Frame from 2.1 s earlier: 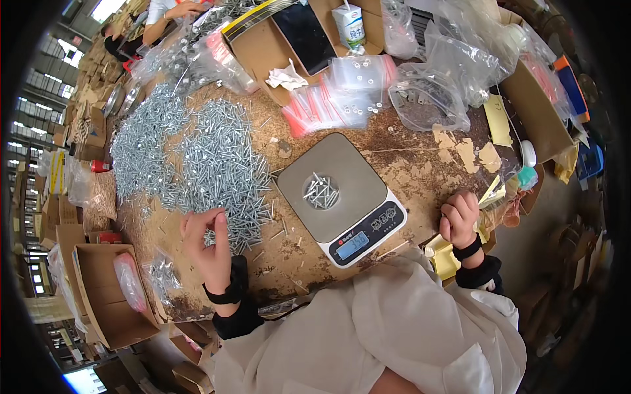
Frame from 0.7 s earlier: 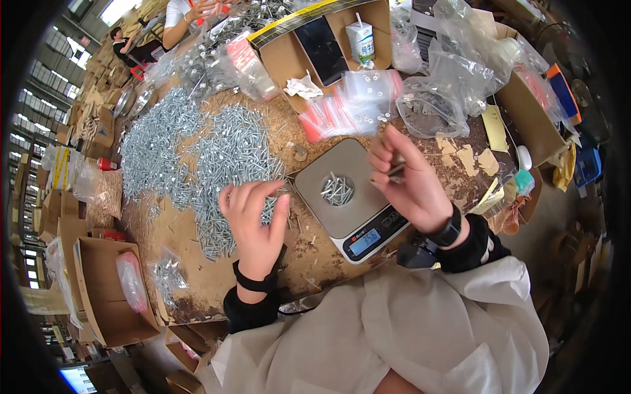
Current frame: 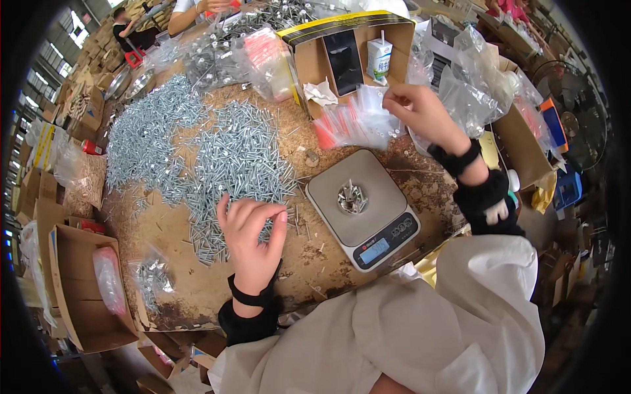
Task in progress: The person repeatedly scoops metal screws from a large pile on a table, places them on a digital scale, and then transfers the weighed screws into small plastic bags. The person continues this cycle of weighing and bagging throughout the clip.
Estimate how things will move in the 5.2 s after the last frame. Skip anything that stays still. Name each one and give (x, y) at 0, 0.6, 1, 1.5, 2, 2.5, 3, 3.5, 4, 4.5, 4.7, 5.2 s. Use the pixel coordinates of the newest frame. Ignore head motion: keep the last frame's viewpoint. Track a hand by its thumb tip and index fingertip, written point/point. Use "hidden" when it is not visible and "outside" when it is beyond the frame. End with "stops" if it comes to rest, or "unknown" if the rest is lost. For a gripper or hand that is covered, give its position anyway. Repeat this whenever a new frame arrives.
small clear plastic cup: (352, 199) (352, 199) (352, 199) (352, 199) (352, 199) (352, 199) (352, 201) (345, 258) (356, 232) (363, 200) stops
small clear zip bag: hidden (380, 109) (344, 228) (335, 241) (339, 272) (325, 270) (324, 244) (331, 253) (336, 257) (328, 270) (330, 291) (341, 290)
batch of silver screws: (352, 200) (352, 200) (352, 200) (352, 200) (352, 200) (352, 200) (351, 201) (331, 256) (333, 260) (332, 270) hidden hidden
left hand: (284, 213)/(282, 212) (295, 218)/(294, 214) (336, 253)/(320, 233) (310, 244)/(314, 243) (341, 276)/(325, 267) (329, 272)/(334, 233) (344, 253)/(336, 230) (352, 265)/(349, 229) (353, 272)/(356, 241) (333, 281)/(328, 278) (337, 295)/(331, 292) (345, 293)/(344, 291)
right hand: (385, 105)/(392, 106) (385, 115)/(392, 115) (328, 238)/(333, 239) (349, 237)/(337, 237) (341, 273)/(333, 263) (346, 289)/(342, 286) (359, 219)/(349, 160) (346, 269)/(313, 222) (348, 255)/(333, 196) (349, 281)/(347, 262) (357, 292)/(363, 286) (354, 297)/(360, 290)

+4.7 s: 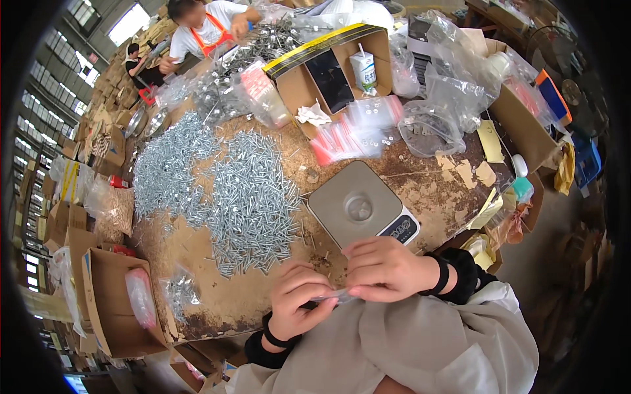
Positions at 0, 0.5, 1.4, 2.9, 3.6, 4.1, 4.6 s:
small clear zip bag: (337, 295) (348, 293) (314, 298) (181, 290) stops
batch of silver screws: hidden hidden (316, 298) (181, 292) stops
small flat metal brackets: hidden hidden hidden hidden (426, 119) (350, 198) (355, 216)
left hand: (337, 296)/(330, 294) (344, 294)/(341, 292) (289, 303)/(289, 301) (245, 217)/(236, 207) (257, 220)/(249, 209) (258, 221)/(250, 210) (253, 223)/(246, 210)
right hand: (350, 292)/(356, 286) (349, 297)/(353, 290) (343, 308)/(355, 301) (419, 136)/(421, 131) (425, 112)/(422, 108) (348, 198)/(343, 193) (407, 165)/(401, 153)

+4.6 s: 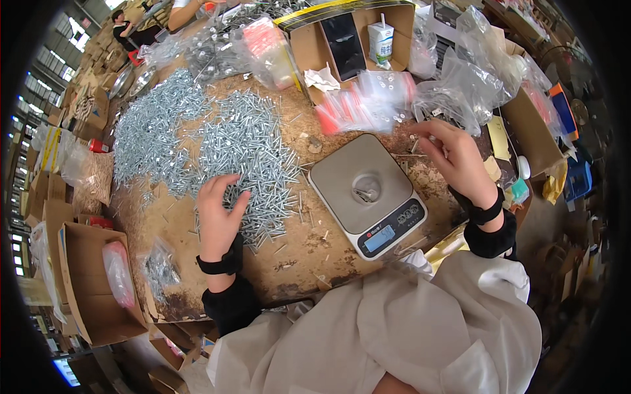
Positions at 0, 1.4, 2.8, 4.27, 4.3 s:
batch of silver screws: hidden (227, 213) (269, 189) (371, 187) (371, 187)
left hand: (243, 194)/(236, 178) (241, 210)/(236, 205) (275, 192)/(274, 181) (353, 220)/(351, 216) (357, 217)/(355, 212)
right hand: (422, 147)/(417, 133) (399, 172)/(396, 166) (407, 157)/(405, 152) stops

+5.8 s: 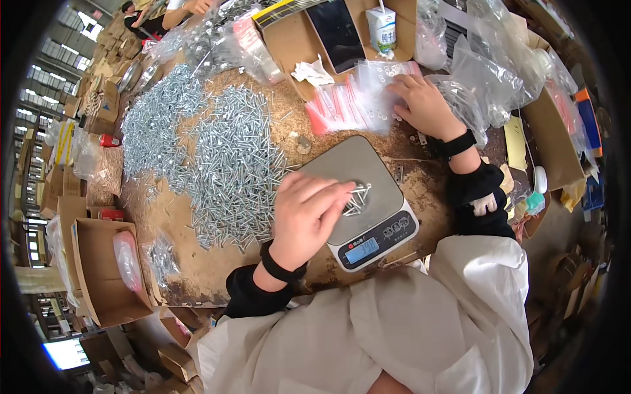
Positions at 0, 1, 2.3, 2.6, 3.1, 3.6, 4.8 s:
small clear plastic cup: (353, 199) (353, 199) (353, 199) (353, 199) (353, 199) (353, 199) (352, 251)
small clear zip bag: (386, 87) (384, 87) (320, 204) (334, 256) (344, 258) (333, 257) (348, 247)
batch of silver screws: (356, 199) (356, 199) (356, 199) (356, 199) (356, 199) (356, 199) (345, 248)
left hand: (345, 194)/(347, 186) (282, 195)/(282, 189) (313, 217)/(301, 219) (339, 246)/(344, 231) (345, 267)/(355, 255) (335, 242)/(332, 213) (362, 271)/(372, 220)
right hand: (398, 105)/(392, 89) (398, 88)/(399, 86) (359, 214)/(341, 190) (328, 256)/(305, 229) (347, 251)/(337, 250) (346, 256)/(349, 252) (359, 269)/(320, 218)

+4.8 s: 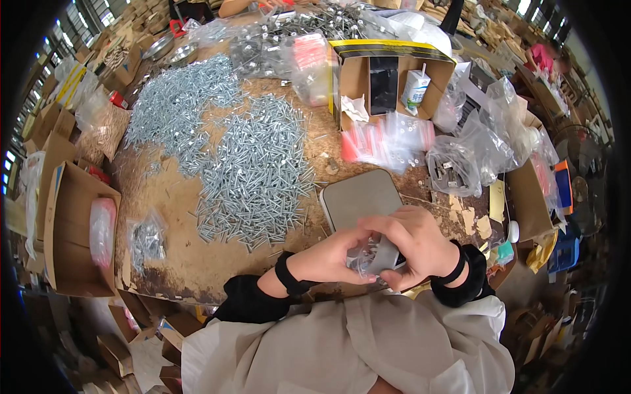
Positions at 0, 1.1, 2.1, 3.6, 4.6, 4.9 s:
small clear plastic cup: (383, 255) (391, 208) (386, 205) stops
small clear zip bag: (362, 260) (360, 243) (332, 253) (327, 258) (331, 278) (324, 275)
batch of silver screws: (367, 257) (354, 246) (342, 266) (327, 262) hidden hidden
left hand: (372, 281)/(386, 239) (374, 270)/(369, 249) (368, 298)/(380, 239) (323, 266)/(320, 261) (332, 277)/(332, 268) (307, 264)/(305, 262)
right hand: (381, 274)/(363, 224) (389, 231)/(393, 190) (433, 284)/(434, 275) (329, 269)/(337, 263) (334, 272)/(339, 266) (340, 271)/(348, 269)

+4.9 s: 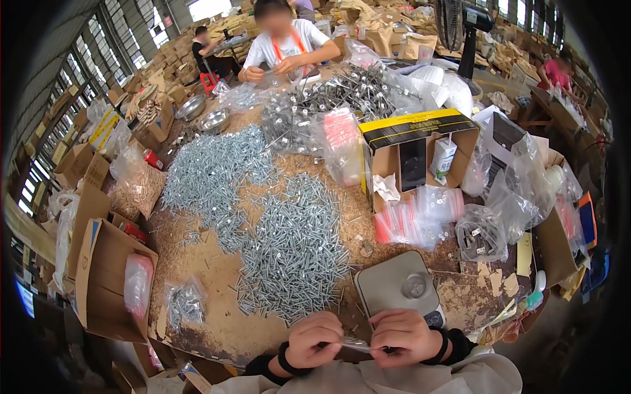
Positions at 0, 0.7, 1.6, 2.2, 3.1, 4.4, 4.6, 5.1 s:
small clear plastic cup: (414, 286) (414, 286) (414, 286) (414, 286) (416, 286) (330, 265) (326, 268) (387, 286)
small clear zip bag: (356, 346) (185, 303) stops
batch of silver screws: hidden hidden hidden (300, 253) (305, 247) (321, 264) (321, 270) (385, 287)
left hand: (341, 343)/(339, 341) (180, 287)/(168, 279) (319, 274)/(309, 248) (318, 269)/(323, 242) (318, 259)/(322, 244) (311, 277)/(312, 255) (305, 270)/(303, 259) (273, 256)/(271, 246)
right hand: (369, 349)/(376, 347) (375, 350)/(383, 346) (377, 349)/(385, 346) (377, 338)/(385, 337) (424, 295)/(428, 289) (328, 292)/(321, 255) (318, 294)/(314, 259) (385, 307)/(376, 272)

